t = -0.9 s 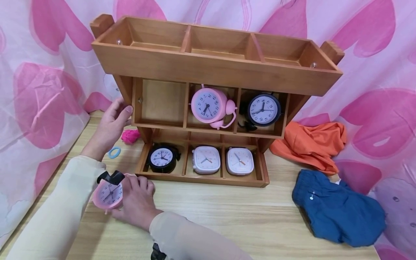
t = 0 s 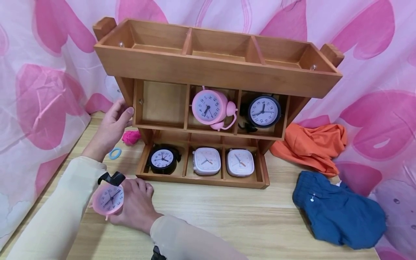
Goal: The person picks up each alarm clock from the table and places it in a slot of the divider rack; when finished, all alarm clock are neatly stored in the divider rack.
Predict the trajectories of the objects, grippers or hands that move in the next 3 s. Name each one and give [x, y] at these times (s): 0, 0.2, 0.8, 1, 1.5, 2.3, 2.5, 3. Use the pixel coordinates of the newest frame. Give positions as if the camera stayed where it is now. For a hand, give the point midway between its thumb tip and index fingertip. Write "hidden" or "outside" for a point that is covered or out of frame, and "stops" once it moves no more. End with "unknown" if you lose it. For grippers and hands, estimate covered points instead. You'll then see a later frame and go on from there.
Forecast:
pink twin-bell alarm clock: [110, 199] [115, 198] [144, 197] [158, 194] [167, 139] [157, 105] [155, 104] [159, 105]
right hand: [111, 203] [116, 202] [144, 202] [157, 198] [167, 143] [155, 105] [154, 103] [156, 107]

